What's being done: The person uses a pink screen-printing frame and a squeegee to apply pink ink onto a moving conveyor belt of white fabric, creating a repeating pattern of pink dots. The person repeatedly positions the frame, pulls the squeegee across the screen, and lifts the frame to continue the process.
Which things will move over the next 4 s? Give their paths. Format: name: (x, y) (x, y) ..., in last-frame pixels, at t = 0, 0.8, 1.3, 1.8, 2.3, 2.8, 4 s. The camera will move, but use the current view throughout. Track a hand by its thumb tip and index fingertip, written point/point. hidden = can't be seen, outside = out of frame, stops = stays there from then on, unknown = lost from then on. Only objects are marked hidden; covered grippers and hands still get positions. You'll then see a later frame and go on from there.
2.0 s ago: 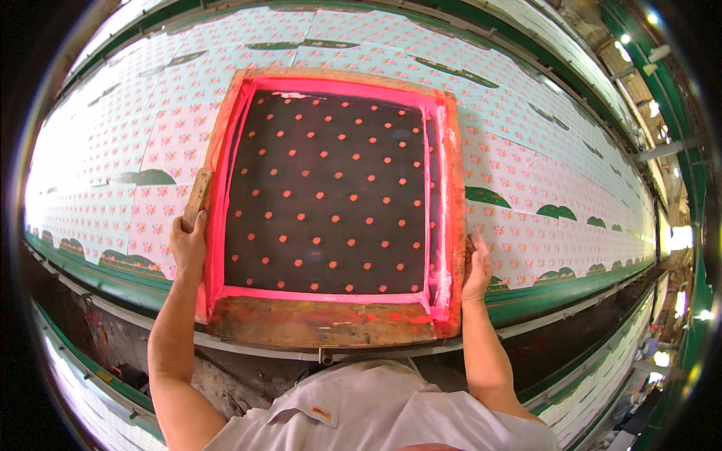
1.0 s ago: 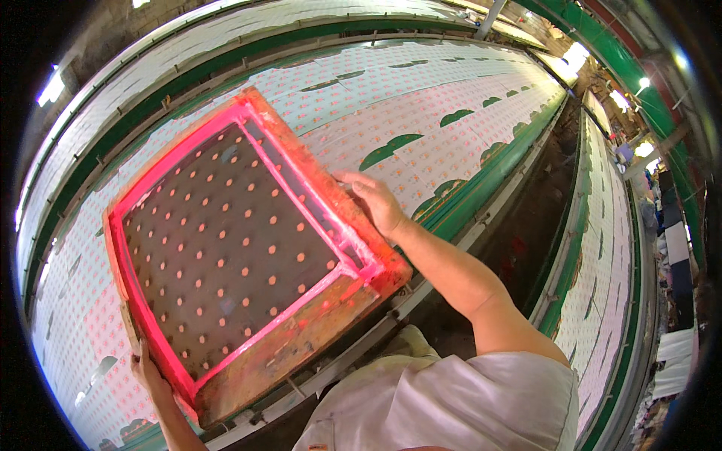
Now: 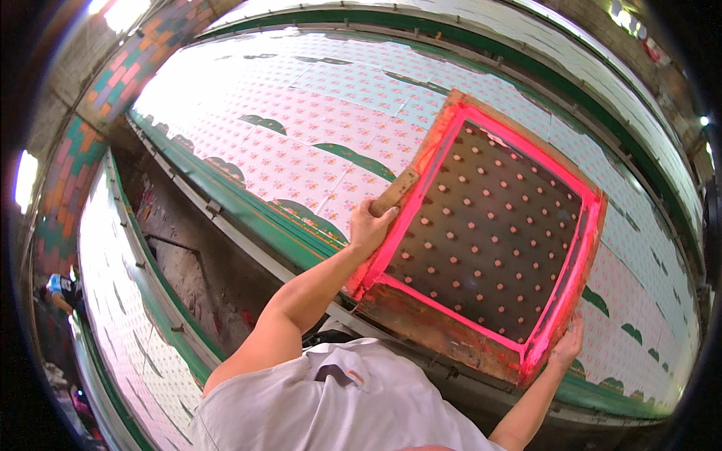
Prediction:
wooden squeegee: (438, 333) (444, 332) (448, 328) (457, 329) (467, 310) (472, 298) (532, 164)
left hand: (395, 208)/(381, 206) (400, 206)/(384, 205) (406, 206)/(392, 210) (411, 210)/(397, 197) (403, 203)/(393, 192) (389, 194)/(386, 191) (393, 208)/(374, 192)
right hand: (583, 324)/(577, 308) (582, 322)/(582, 308) (462, 359)/(467, 342) (469, 356)/(470, 337) (483, 323)/(478, 302) (478, 302)/(480, 291) (536, 161)/(531, 150)

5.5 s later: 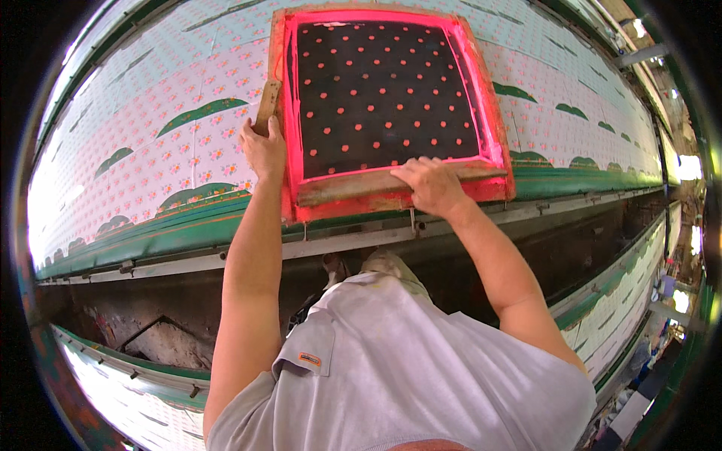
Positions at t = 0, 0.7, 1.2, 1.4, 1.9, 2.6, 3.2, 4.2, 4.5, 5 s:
pink wooden screen-printing frame: (386, 101) (386, 103) (395, 96) (388, 91) (239, 114) (87, 248) (96, 231) (134, 178) (108, 172) (104, 172)
wooden squeegee: (400, 180) (401, 205) (406, 197) (401, 191) (234, 255) (158, 329) (157, 314) (143, 274) (135, 275) (133, 279)
left hand: (272, 117)/(248, 120) (266, 125)/(254, 144) (268, 122)/(260, 140) (263, 116)/(256, 124) (125, 168)/(129, 166) (56, 339)/(59, 336) (61, 317)/(62, 315) (76, 223)/(77, 224) (64, 226)/(67, 227) (63, 233)/(65, 233)
right hand: (411, 183)/(397, 174) (528, 174)/(518, 167) (557, 174)/(533, 152) (567, 174)/(546, 148) (474, 229)/(457, 181) (237, 184)/(219, 168) (220, 197)/(213, 176) (226, 216)/(221, 192) (194, 230)/(193, 202) (198, 222)/(201, 192)

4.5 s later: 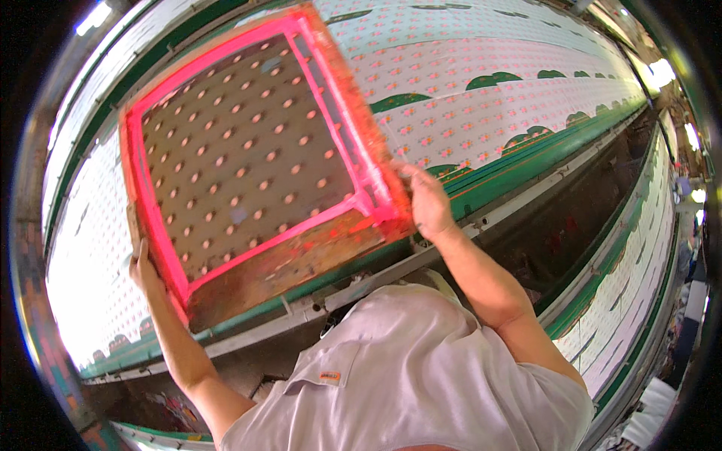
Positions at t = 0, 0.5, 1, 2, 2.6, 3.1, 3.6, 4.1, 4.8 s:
pink wooden screen-printing frame: (246, 158) (242, 157) (352, 112) (370, 114) stops
wooden squeegee: (288, 268) (292, 269) (410, 213) (416, 210) (421, 197) (391, 128) (323, 125) (345, 125) (440, 179)
left hand: (145, 239)/(147, 244) (146, 245)/(147, 248) (244, 181)/(241, 189) (265, 176)/(260, 189) (252, 126)/(241, 126) (251, 127)/(238, 126) (248, 135)/(233, 130) (247, 134)/(233, 129) (251, 120)/(239, 115)
right hand: (414, 178)/(393, 165) (421, 169)/(402, 156) (521, 141)/(504, 131) (498, 157)/(497, 132) (454, 188)/(433, 179) (403, 109)/(384, 109) (321, 103)/(312, 112) (352, 99)/(336, 109) (465, 166)/(444, 165)

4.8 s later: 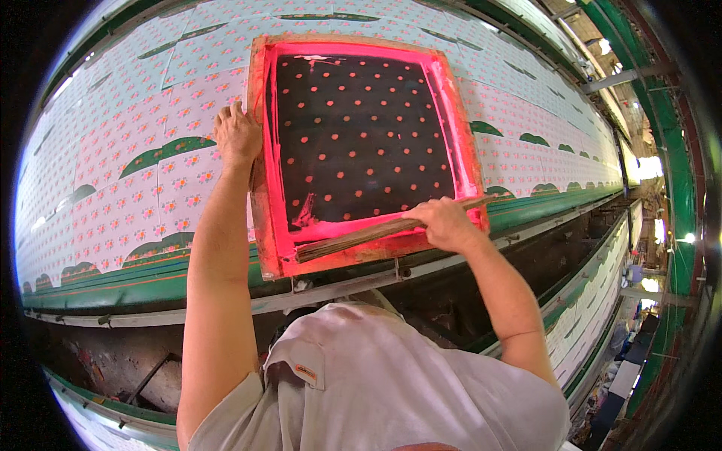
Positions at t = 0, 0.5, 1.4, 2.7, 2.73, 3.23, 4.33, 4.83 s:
pink wooden screen-printing frame: (363, 144) (354, 142) (352, 140) (385, 130) (389, 132) (503, 157) (534, 169) (532, 174)
wooden squeegee: (400, 225) (391, 237) (365, 249) (400, 248) (406, 252) (490, 258) (538, 241) (550, 230)
left hand: (248, 113)/(238, 102) (243, 118)/(230, 116) (222, 172)/(209, 191) (252, 152)/(233, 166) (254, 151)/(234, 166) (423, 169)/(370, 180) (529, 201)/(514, 204) (533, 195)/(527, 197)
right hand: (426, 222)/(408, 215) (417, 254)/(404, 233) (481, 204)/(466, 205) (536, 198)/(516, 179) (542, 200)/(522, 180) (582, 212)/(568, 197) (576, 193)/(568, 185) (574, 197)/(566, 192)

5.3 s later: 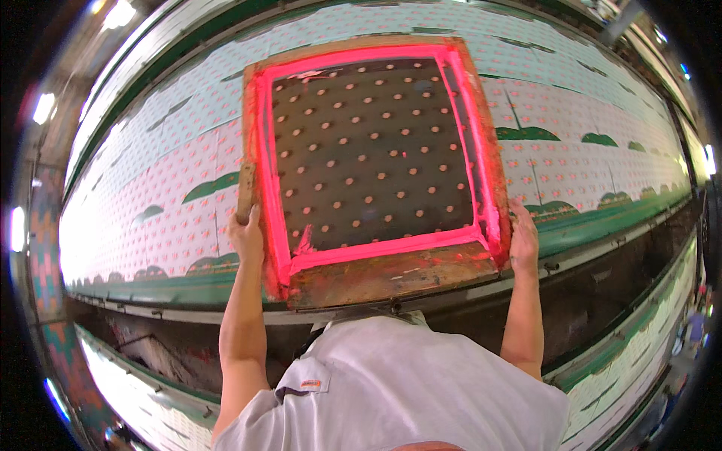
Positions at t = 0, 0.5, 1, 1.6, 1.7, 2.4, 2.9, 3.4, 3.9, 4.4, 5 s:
wooden squeegee: (395, 277) (384, 273) (373, 248) (382, 221) (381, 225) (367, 180) (354, 66) (355, 64) (368, 116) (389, 229) (386, 266)
left hand: (255, 205)/(247, 211) (269, 201)/(257, 208) (260, 195)/(249, 196) (253, 197)/(250, 199) (252, 197)/(249, 200) (251, 203)/(247, 206) (255, 208)/(244, 209) (253, 208)/(243, 209) (253, 200)/(246, 202) (256, 191)/(247, 190) (264, 189)/(245, 187)
right hand: (521, 219)/(511, 200) (411, 284)/(397, 274) (404, 249)/(392, 239) (399, 228)/(391, 215) (397, 231)/(388, 219) (390, 177)/(377, 175) (362, 66)/(347, 59) (365, 62)/(351, 56) (377, 116)/(366, 114) (397, 230)/(382, 225) (377, 292)/(381, 261)

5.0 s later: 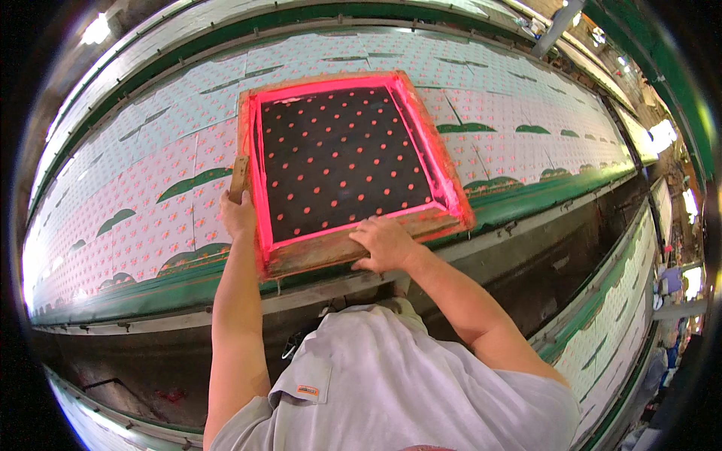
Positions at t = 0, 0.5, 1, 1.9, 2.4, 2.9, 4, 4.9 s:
pink wooden screen-printing frame: (342, 161) (345, 162) (342, 164) (345, 154) (260, 217) (336, 285) (364, 172) (524, 175)
wooden squeegee: (361, 241) (366, 243) (366, 247) (366, 242) (325, 342) (408, 365) (410, 316) (508, 311)
left hand: (245, 190)/(226, 190) (234, 196)/(221, 207) (234, 195)/(222, 216) (221, 196)/(215, 216) (136, 333)/(141, 341) outside (158, 311)/(159, 319) (254, 368)/(233, 370)
right hand: (356, 266)/(356, 238) (437, 204)/(434, 185) (464, 174)/(452, 166) (500, 152)/(472, 142) (431, 173)/(393, 169) (454, 180)/(414, 184) (502, 158)/(474, 151) (560, 180)/(536, 169)

